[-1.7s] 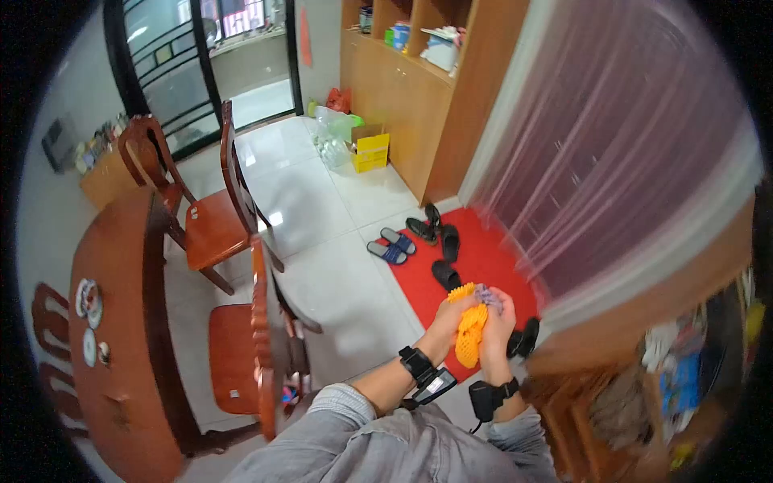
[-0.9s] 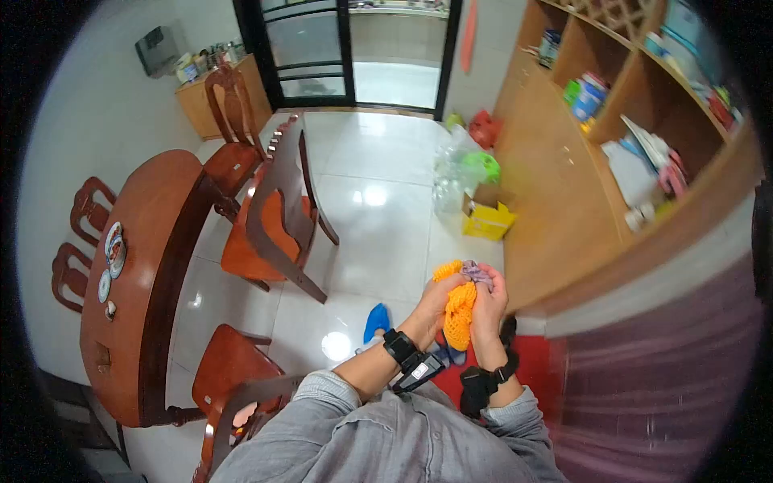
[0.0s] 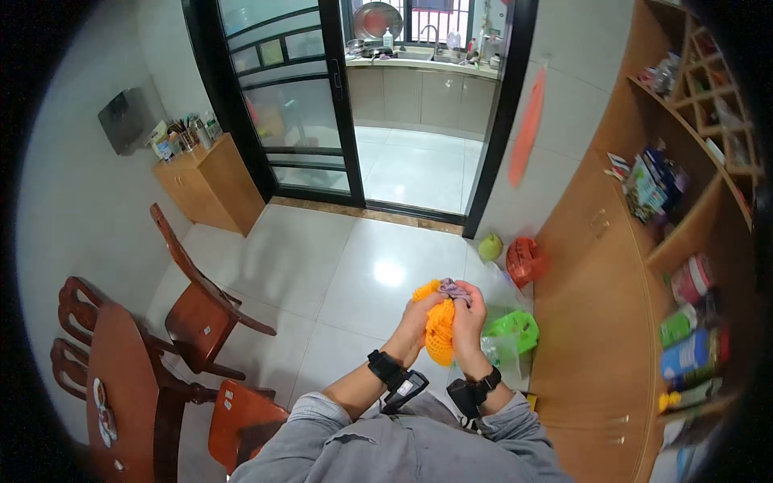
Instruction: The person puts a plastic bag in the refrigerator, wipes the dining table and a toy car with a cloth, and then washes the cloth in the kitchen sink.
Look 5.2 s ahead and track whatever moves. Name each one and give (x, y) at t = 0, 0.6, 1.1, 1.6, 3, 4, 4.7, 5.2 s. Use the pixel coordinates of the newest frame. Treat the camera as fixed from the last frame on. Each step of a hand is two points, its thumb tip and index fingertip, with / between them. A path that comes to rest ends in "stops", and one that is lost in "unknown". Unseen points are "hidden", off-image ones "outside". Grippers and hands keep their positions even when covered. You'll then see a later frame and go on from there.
orange fruit peels: (438, 325) (423, 165) (419, 114) (396, 90) (309, 147) (303, 157) stops
purple patterned cloth: (454, 290) (427, 135) (420, 93) (392, 74) (307, 137) (302, 121) (359, 73) (408, 51)
left hand: (444, 289)/(451, 284) (420, 132)/(423, 132) (416, 92)/(417, 93) (388, 73)/(389, 74) (297, 142)/(297, 144) (295, 125)/(296, 128) (355, 70)/(358, 73) (401, 46)/(405, 47)
right hand: (459, 295)/(458, 280) (430, 142)/(428, 136) (422, 97)/(420, 93) (394, 76)/(391, 74) (307, 135)/(305, 136) (308, 114)/(308, 117) (366, 73)/(367, 75) (418, 51)/(418, 53)

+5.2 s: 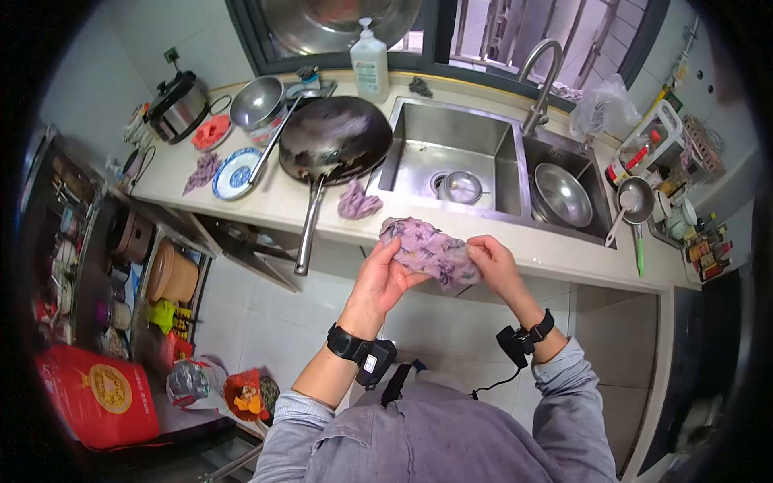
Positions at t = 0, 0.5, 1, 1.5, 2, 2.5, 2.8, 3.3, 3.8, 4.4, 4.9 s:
purple patterned cloth: (429, 252) (467, 161) (471, 141) (503, 145) (481, 166) (496, 168) (492, 168) (486, 163) (481, 158) (487, 162) (492, 162)
left hand: (396, 236)/(414, 229) (459, 150)/(455, 146) (480, 139)/(463, 128) (503, 149)/(501, 143) (472, 154)/(481, 160) (494, 151)/(496, 156) (503, 164)/(499, 162) (499, 183)/(488, 180) (477, 144)/(479, 141) (464, 154)/(459, 155) (481, 148)/(488, 153)
right hand: (471, 246)/(469, 246) (533, 150)/(533, 149) (543, 103)/(540, 98) (514, 143)/(510, 126) (479, 165)/(478, 158) (497, 150)/(488, 148) (491, 153)/(482, 146) (480, 162)/(477, 166) (492, 166)/(490, 163) (494, 150)/(495, 155) (494, 148)/(491, 150)

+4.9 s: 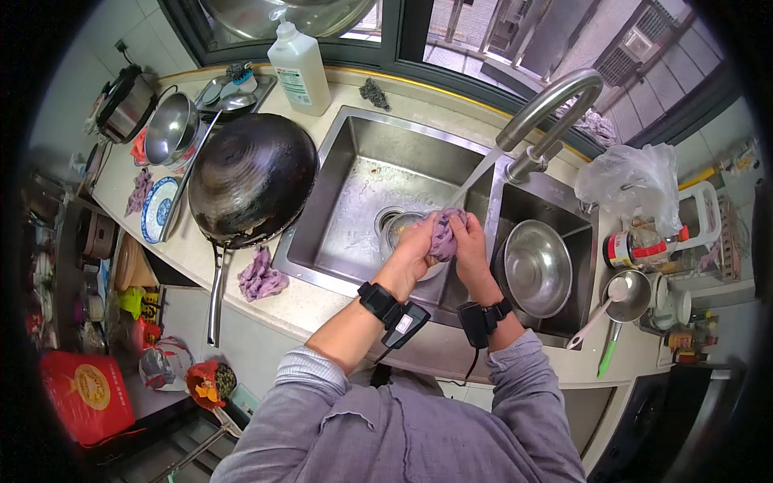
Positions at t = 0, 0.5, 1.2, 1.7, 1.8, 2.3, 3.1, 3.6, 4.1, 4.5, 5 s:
purple patterned cloth: (444, 233) (438, 257) (448, 265) (454, 271) (463, 257) (391, 251) (219, 350) (211, 407) (280, 459) outside outside
left hand: (433, 211)/(443, 217) (450, 252)/(453, 250) (450, 272)/(442, 273) (454, 276)/(443, 273) (459, 266)/(445, 261) (396, 267)/(388, 256) (224, 357)/(226, 347) (200, 410)/(208, 408) (263, 459)/(266, 452) outside outside
right hand: (451, 216)/(449, 212) (436, 236)/(428, 226) (446, 232)/(437, 223) (456, 233)/(451, 229) (484, 211)/(484, 201) (553, 132)/(551, 131) (233, 350)/(225, 326) (222, 408)/(221, 403) (285, 460)/(291, 458) outside outside

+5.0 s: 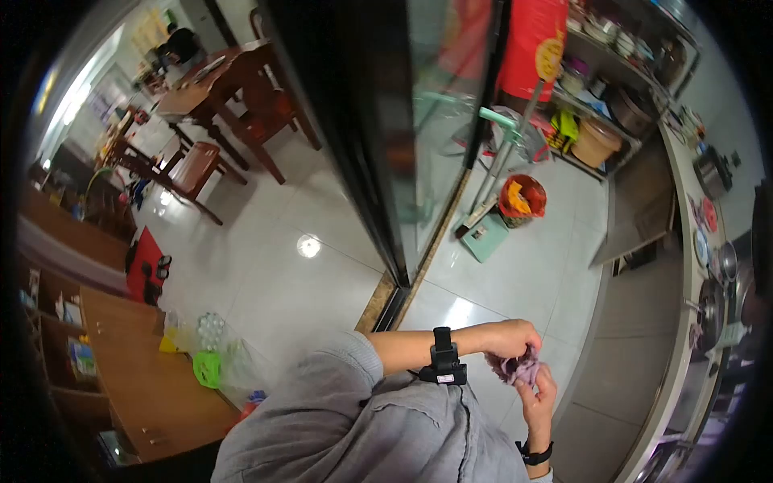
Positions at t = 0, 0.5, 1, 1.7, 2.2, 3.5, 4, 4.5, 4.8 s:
purple patterned cloth: (517, 366) (465, 405) (392, 366) (230, 234) (203, 178) (241, 85) (295, 61) (325, 50) (352, 40)
left hand: (515, 353)/(527, 358) (468, 393)/(485, 400) (387, 347)/(405, 351) (227, 223)/(236, 222) (202, 167)/(207, 165) (243, 76)/(247, 77) (300, 52)/(305, 53) (337, 39)/(340, 43) (352, 30)/(362, 30)
right hand: (521, 380)/(524, 375) (482, 422)/(484, 419) (404, 379)/(407, 375) (230, 250)/(234, 245) (207, 190)/(209, 187) (231, 103)/(232, 95) (285, 68)/(288, 74) (320, 53)/(328, 55) (349, 52)/(353, 53)

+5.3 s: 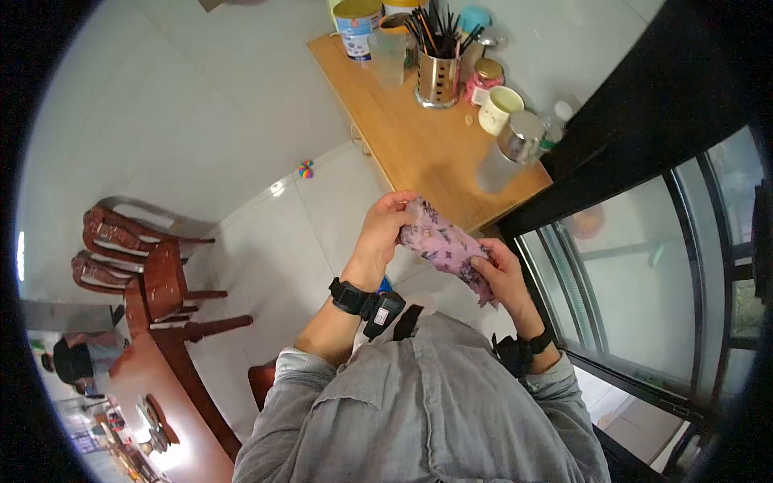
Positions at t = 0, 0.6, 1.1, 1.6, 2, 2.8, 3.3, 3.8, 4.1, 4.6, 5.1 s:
purple patterned cloth: (444, 246) (417, 196) (425, 163) (398, 125) (377, 111) (335, 57) (345, 78) (409, 116) (456, 181) (416, 140) (344, 151)
left hand: (414, 218)/(416, 195) (431, 232)/(443, 217) (431, 195)/(443, 169) (397, 143)/(408, 118) (370, 132)/(381, 106) (326, 62)/(334, 51) (347, 109)/(362, 95) (403, 143)/(427, 143) (434, 219)/(460, 220) (392, 159)/(417, 151) (348, 157)/(356, 161)
right hand: (473, 259)/(472, 245) (457, 226)/(462, 210) (423, 200)/(445, 175) (386, 149)/(412, 131) (354, 141)/(378, 116) (316, 79)/(331, 56) (337, 108)/(360, 89) (406, 151)/(414, 150) (438, 218)/(448, 217) (399, 165)/(414, 162) (330, 174)/(337, 173)

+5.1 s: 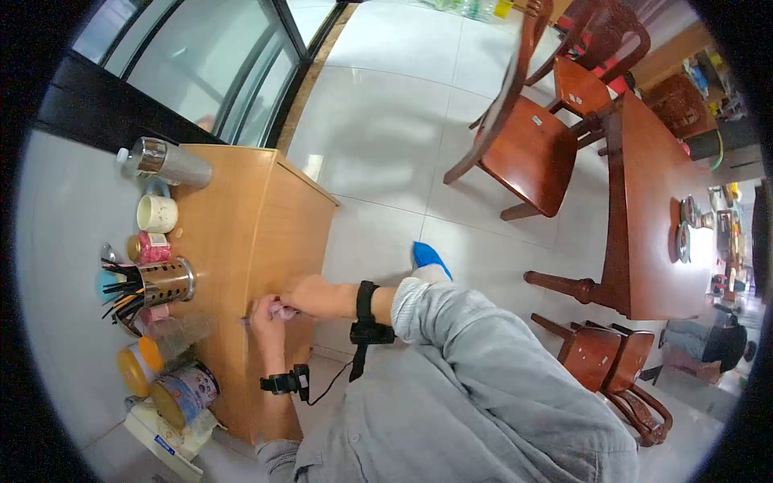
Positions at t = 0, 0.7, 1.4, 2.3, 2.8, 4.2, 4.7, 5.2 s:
purple patterned cloth: (278, 312) (492, 287) (584, 314) (632, 253) (634, 254) (636, 283) (653, 286) (660, 288)
left hand: (283, 307)/(280, 297) (489, 277)/(477, 266) (571, 306)/(567, 299) (628, 277)/(632, 257) (629, 287)/(634, 266) (628, 281)/(624, 273) (650, 293)/(652, 279) (655, 302)/(660, 285)
right hand: (302, 303)/(297, 298) (502, 246)/(497, 254) (610, 299)/(604, 301) (627, 277)/(635, 254) (631, 286)/(636, 260) (630, 306)/(634, 283) (648, 309)/(649, 291) (659, 304)/(661, 288)

